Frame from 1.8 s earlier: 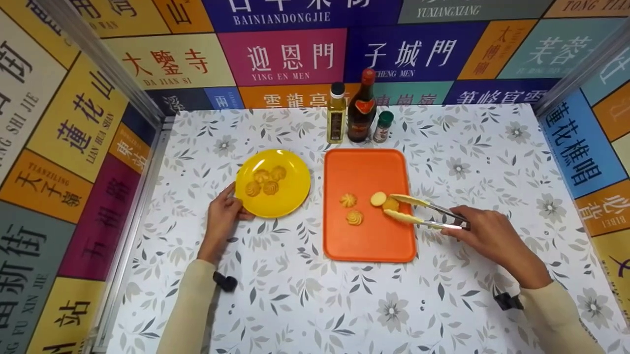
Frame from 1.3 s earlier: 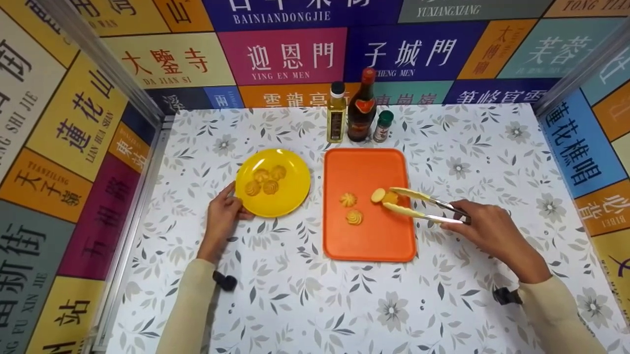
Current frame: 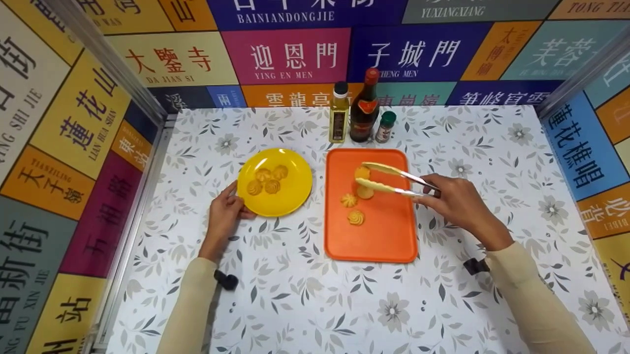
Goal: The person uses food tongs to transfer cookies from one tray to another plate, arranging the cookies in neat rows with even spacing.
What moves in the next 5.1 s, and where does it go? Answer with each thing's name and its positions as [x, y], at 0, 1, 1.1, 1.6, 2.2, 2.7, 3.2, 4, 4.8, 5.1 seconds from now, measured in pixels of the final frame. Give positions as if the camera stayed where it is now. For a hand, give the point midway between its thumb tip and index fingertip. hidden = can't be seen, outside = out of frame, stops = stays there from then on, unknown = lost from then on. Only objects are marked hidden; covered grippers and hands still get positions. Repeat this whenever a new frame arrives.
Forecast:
yellow-tipped metal tongs: [399, 182] [377, 173] [376, 173] [364, 171] [353, 169] [343, 168] [334, 169] [329, 166] [330, 165] [336, 166]
round golden cookie: [362, 174] [342, 168] [340, 168] [329, 168] [318, 168] [309, 168] [301, 170] [297, 169] stops
right hand: [422, 188] [402, 179] [400, 179] [389, 175] [374, 170] [363, 168] [352, 168] [342, 165] [347, 164] [357, 165]

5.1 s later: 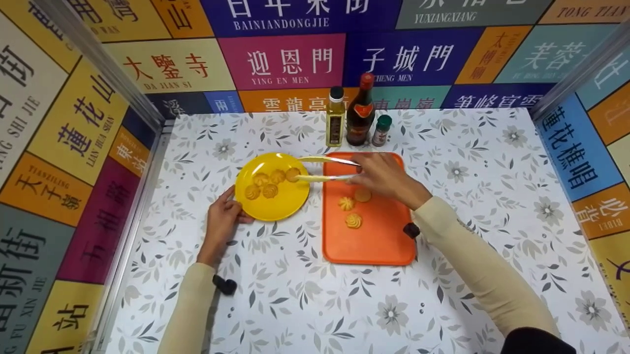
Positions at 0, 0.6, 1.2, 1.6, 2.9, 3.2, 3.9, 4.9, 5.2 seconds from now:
yellow-tipped metal tongs: [333, 169] [360, 170] [376, 174] [385, 180] [402, 202] [399, 201] [402, 192] [401, 184] [395, 183]
pale flat cookie: [362, 195] [362, 195] [362, 195] [362, 195] [362, 195] [362, 195] [371, 187] [369, 178] [364, 177]
right hand: [354, 169] [381, 174] [398, 179] [407, 186] [423, 206] [421, 201] [422, 196] [422, 190] [416, 189]

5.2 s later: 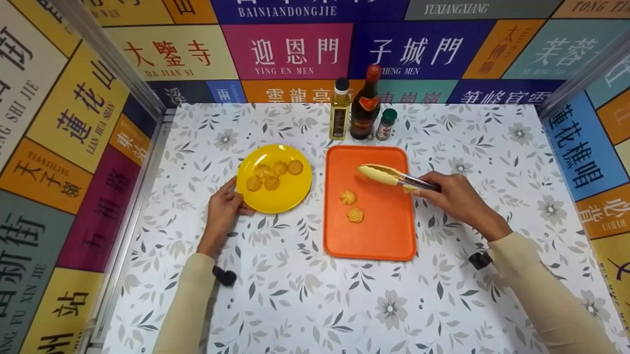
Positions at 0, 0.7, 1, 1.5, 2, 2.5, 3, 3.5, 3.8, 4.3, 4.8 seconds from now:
yellow-tipped metal tongs: [399, 178] [380, 177] [372, 176] [353, 175] [341, 178] [329, 180] [318, 183] [322, 179] [318, 184] [322, 180] [328, 177]
pale flat cookie: [367, 171] [349, 172] [340, 171] [321, 172] [309, 175] [298, 178] [287, 184] [292, 178] [287, 184] stops
right hand: [420, 185] [403, 181] [395, 180] [377, 178] [363, 178] [350, 180] [338, 185] [342, 180] [339, 187] [341, 181] [351, 179]

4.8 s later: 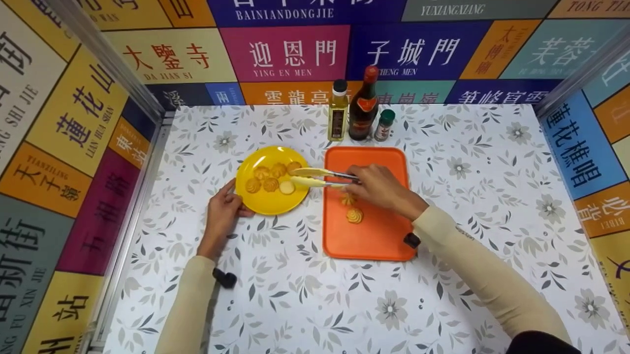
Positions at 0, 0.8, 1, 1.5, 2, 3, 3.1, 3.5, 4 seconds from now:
yellow-tipped metal tongs: [327, 178] [356, 177] [363, 180] [377, 187] [392, 197] [390, 218] stops
right hand: [350, 180] [380, 180] [386, 183] [402, 193] [414, 203] [414, 222] stops

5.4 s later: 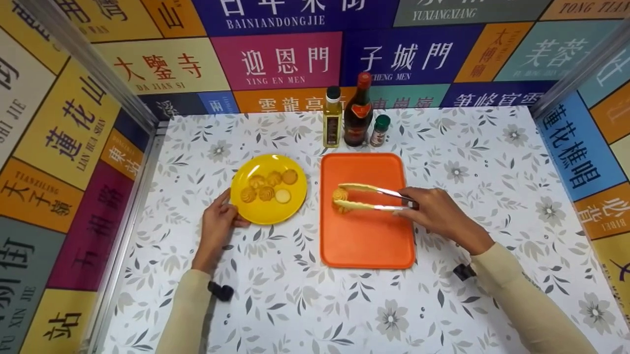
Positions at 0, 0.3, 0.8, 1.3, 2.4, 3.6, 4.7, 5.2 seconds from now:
yellow-tipped metal tongs: [377, 199] [367, 197] [350, 192] [340, 191] [317, 198] [299, 200] [299, 200] [319, 198]
golden swirl cookie: [340, 195] [331, 194] [315, 192] [304, 192] [282, 201] [265, 205] stops
right hand: [401, 202] [391, 198] [374, 193] [362, 190] [339, 197] [320, 199] [321, 198] [341, 197]

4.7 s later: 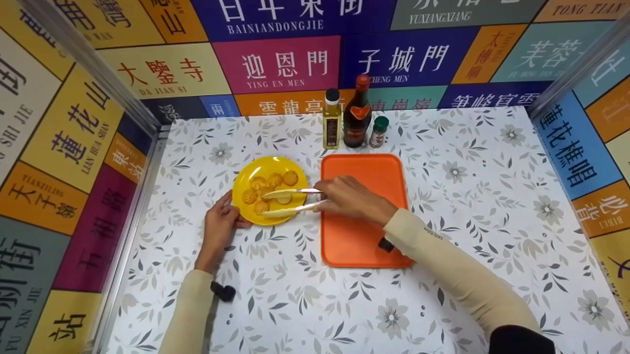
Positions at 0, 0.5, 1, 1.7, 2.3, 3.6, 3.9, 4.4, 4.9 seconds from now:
yellow-tipped metal tongs: [299, 201] [320, 199] [336, 196] [355, 193] [369, 197] [381, 213] [381, 212] [378, 211] [377, 204]
right hand: [322, 199] [341, 198] [356, 194] [377, 195] [392, 199] [402, 216] [401, 216] [401, 215] [401, 208]

